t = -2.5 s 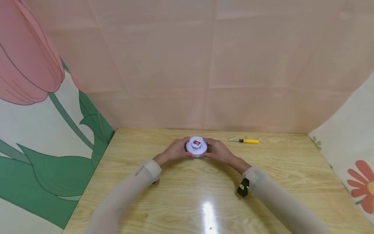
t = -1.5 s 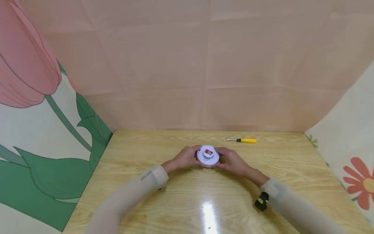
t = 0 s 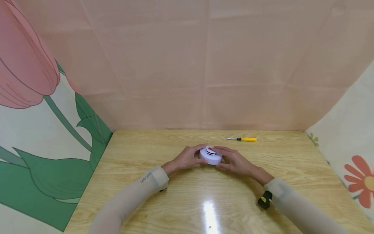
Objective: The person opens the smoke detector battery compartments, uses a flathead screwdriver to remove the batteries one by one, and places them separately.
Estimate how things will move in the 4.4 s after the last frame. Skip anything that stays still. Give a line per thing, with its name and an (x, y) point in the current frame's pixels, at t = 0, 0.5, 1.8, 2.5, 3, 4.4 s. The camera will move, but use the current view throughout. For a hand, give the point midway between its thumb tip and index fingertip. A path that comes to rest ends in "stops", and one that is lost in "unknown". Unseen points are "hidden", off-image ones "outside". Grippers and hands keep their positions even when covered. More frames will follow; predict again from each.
right hand: (221, 158) (223, 153) (225, 148) (224, 152) stops

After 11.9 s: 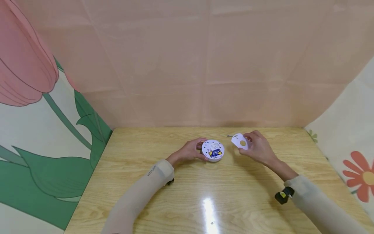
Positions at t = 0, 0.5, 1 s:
white oblong mounting plate: (241, 142) (249, 146) (259, 150)
right hand: (249, 144) (257, 147) (266, 151)

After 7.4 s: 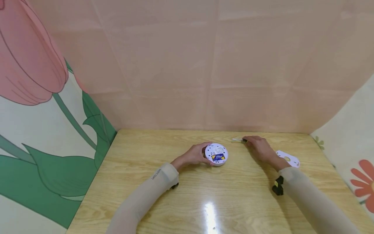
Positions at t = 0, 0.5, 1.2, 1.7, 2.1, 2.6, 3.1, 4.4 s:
yellow-handled flathead screwdriver: (247, 140) (250, 142) (252, 142) (251, 144) (247, 146) (244, 147) (240, 148) (234, 147)
right hand: (253, 141) (254, 143) (255, 143) (252, 145) (249, 147) (245, 150) (243, 152) (240, 152)

